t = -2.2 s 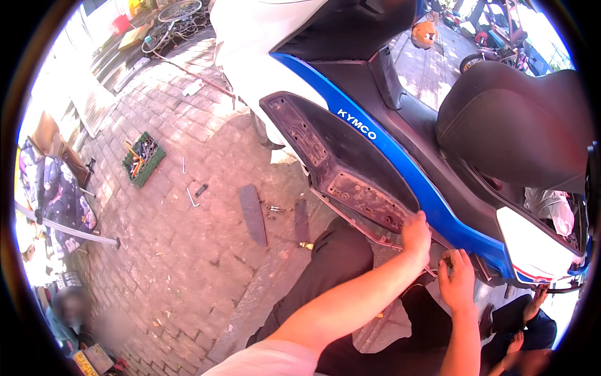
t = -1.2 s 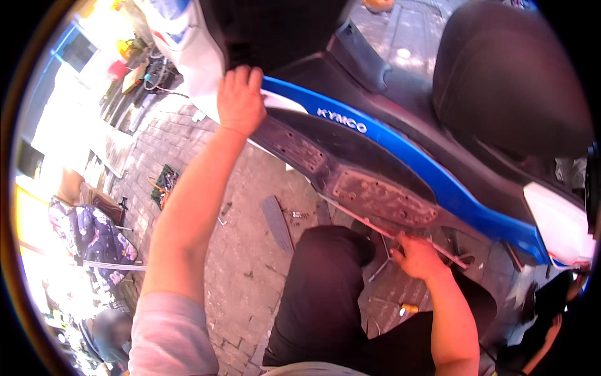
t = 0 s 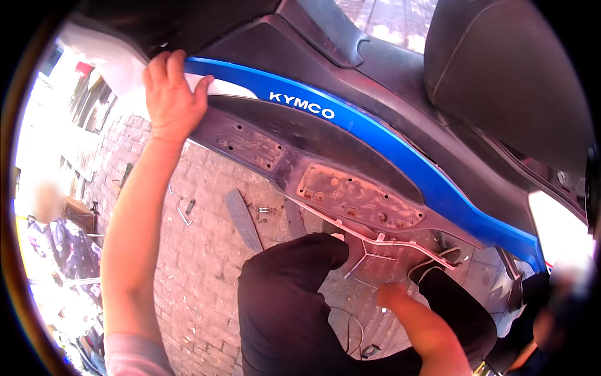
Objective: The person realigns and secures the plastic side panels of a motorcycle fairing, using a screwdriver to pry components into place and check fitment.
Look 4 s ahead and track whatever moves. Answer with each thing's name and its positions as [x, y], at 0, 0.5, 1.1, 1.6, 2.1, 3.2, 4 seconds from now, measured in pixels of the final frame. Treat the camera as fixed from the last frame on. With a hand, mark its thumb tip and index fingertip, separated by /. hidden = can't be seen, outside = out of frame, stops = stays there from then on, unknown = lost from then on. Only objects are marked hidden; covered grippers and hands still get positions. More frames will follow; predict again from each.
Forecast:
yellow-handled screwdriver: [376, 288] [359, 210] [338, 72] [346, 22] [348, 44] [259, 130] [179, 41]
dark footboard side panel with blue KYMCO trim: [315, 158] [315, 158] [306, 139] [306, 133] [306, 136] [294, 138] [270, 148]
left hand: [209, 72]/[186, 47] [304, 133]/[304, 132] [361, 114]/[347, 127] [391, 146]/[386, 113] [393, 154]/[395, 126] [378, 150]/[375, 125] [184, 78]/[166, 42]
right hand: [384, 297]/[385, 295] [386, 210]/[387, 163] [387, 92]/[373, 76] [387, 47]/[376, 49] [406, 57]/[388, 50] [289, 162]/[282, 117] [296, 49]/[288, 46]

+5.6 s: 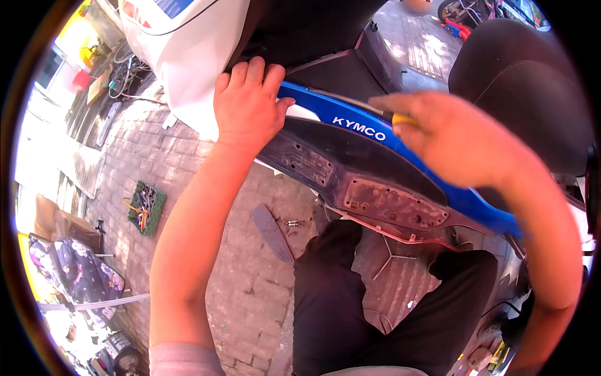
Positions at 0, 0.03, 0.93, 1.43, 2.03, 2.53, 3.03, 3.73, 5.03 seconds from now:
yellow-handled screwdriver: [385, 116] [377, 131] [398, 106] [418, 114] [369, 200] [365, 185] [389, 157] [414, 121] [419, 186]
dark footboard side panel with blue KYMCO trim: [357, 165] [352, 167] [371, 166] [362, 176] [343, 187] [339, 186] [333, 188] [339, 189] [368, 174]
left hand: [289, 96]/[277, 77] [289, 95]/[276, 77] [308, 75]/[293, 72] [296, 91]/[280, 85] [296, 94]/[274, 94] [295, 97]/[274, 96] [288, 97]/[265, 94] [300, 95]/[277, 94] [303, 85]/[279, 77]
right hand: [402, 126]/[382, 96] [395, 141]/[378, 108] [409, 120]/[399, 111] [399, 119]/[393, 109] [372, 208]/[363, 174] [363, 199]/[365, 166] [395, 171]/[384, 142] [428, 128]/[406, 108] [423, 201]/[420, 169]

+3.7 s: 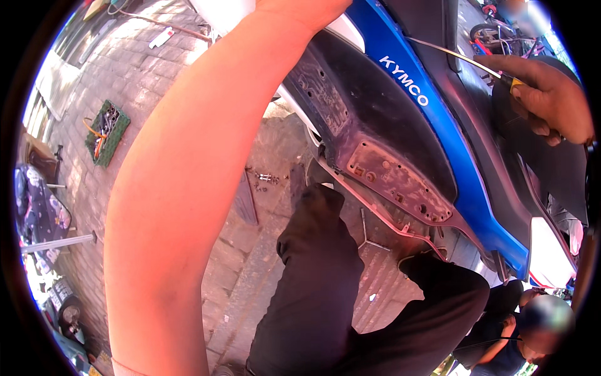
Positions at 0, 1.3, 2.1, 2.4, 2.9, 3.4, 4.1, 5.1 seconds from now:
yellow-handled screwdriver: [504, 79] hidden hidden [572, 150] hidden hidden hidden hidden
dark footboard side panel with blue KYMCO trim: [377, 124] [426, 117] [446, 104] [447, 104] [439, 104] [444, 96] [453, 104] [388, 120]
left hand: outside outside outside outside outside outside outside [379, 152]/[370, 164]
right hand: [525, 92]/[493, 62] [484, 177]/[485, 137] [538, 107]/[513, 83] [506, 175]/[501, 142] [514, 148]/[499, 122] [539, 117]/[514, 102] [544, 131]/[518, 110] [538, 139]/[510, 112]

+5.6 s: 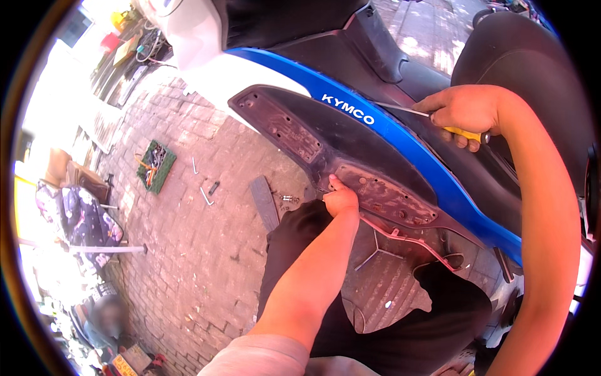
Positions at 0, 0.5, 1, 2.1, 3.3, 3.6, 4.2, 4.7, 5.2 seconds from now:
yellow-handled screwdriver: [434, 118] [430, 132] [451, 163] [344, 298] stops
dark footboard side panel with blue KYMCO trim: [345, 150] [344, 153] [345, 156] [317, 161] [331, 158] [345, 154] [334, 159] [283, 150] [298, 146]
left hand: [331, 174]/[339, 195] [331, 180]/[334, 195] [332, 180]/[339, 188] [283, 152]/[281, 155] [283, 160]/[289, 151] [292, 162]/[291, 145] [287, 158]/[283, 160] [285, 169]/[273, 154] [291, 163]/[281, 147]
right hand: [442, 123]/[419, 110] [436, 133]/[418, 117] [437, 181]/[434, 161] [332, 208]/[328, 199] [297, 185]/[319, 157] [313, 188]/[331, 151] [296, 170]/[305, 143] [285, 168]/[291, 161] [306, 193]/[311, 179]

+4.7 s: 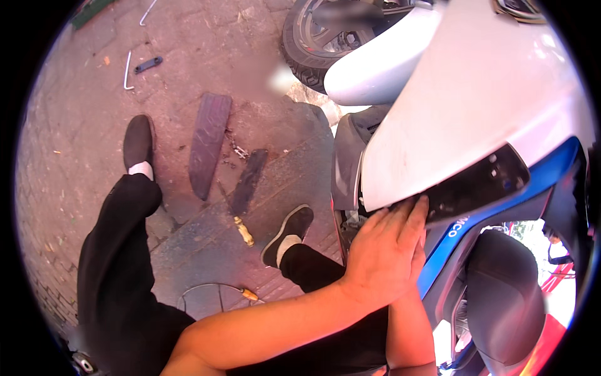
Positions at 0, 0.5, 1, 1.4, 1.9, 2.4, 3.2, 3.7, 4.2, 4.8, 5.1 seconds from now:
yellow-handled screwdriver: [246, 293] [246, 293] [246, 293] [246, 293] [246, 293] [246, 293] [261, 292] hidden hidden hidden hidden
dark footboard side panel with blue KYMCO trim: [437, 207] [443, 211] [446, 211] [472, 232] [473, 239] [458, 274] [416, 213] [426, 211] [454, 253] [481, 309] [481, 305]
left hand: [420, 242]/[423, 197] [422, 230]/[423, 180] [441, 201]/[446, 161] [447, 191]/[444, 169] [452, 186]/[442, 181] [456, 194]/[449, 181] [464, 187]/[458, 163] [475, 199]/[469, 167] [478, 219]/[474, 193] [524, 268]/[524, 221] [529, 251]/[515, 195]
right hand: [406, 224]/[400, 200] [356, 235]/[373, 217] [386, 237]/[405, 215] [537, 181]/[578, 167] [555, 173]/[570, 167] [554, 219]/[572, 204] [283, 303]/[284, 296] [277, 296]/[274, 294] [360, 311]/[361, 304] unknown

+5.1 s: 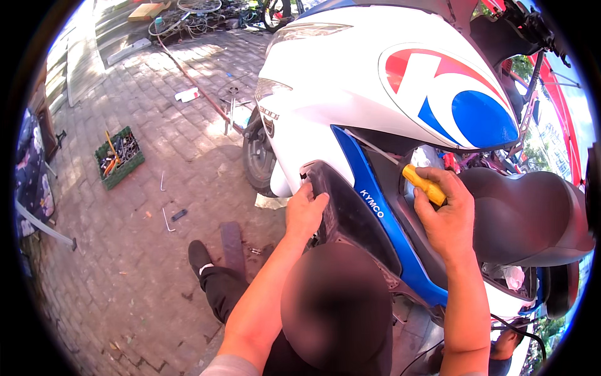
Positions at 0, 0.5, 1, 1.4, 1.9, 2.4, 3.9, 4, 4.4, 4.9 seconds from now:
yellow-handled screwdriver: [406, 169] [393, 153] [383, 141] [381, 132] [417, 134] [432, 139] [443, 140] [442, 140] [440, 142] [429, 151]
dark footboard side panel with blue KYMCO trim: [355, 226] [353, 222] [350, 221] [351, 219] [360, 219] [373, 214] [391, 215] stops
left hand: [323, 193]/[319, 185] [324, 190]/[314, 184] [326, 189]/[313, 186] [323, 182]/[313, 186] [326, 182]/[318, 184] [326, 170]/[311, 176] [367, 128]/[352, 131] [367, 128]/[351, 131] [366, 126]/[349, 125] [370, 127]/[356, 132]
right hand: [420, 192]/[421, 172] [415, 187]/[404, 171] [409, 171]/[410, 150] [414, 168]/[408, 145] [432, 164]/[418, 145] [437, 160]/[425, 142] [441, 151]/[431, 137] [441, 150]/[431, 136] [441, 150]/[429, 135] [441, 167]/[432, 147]

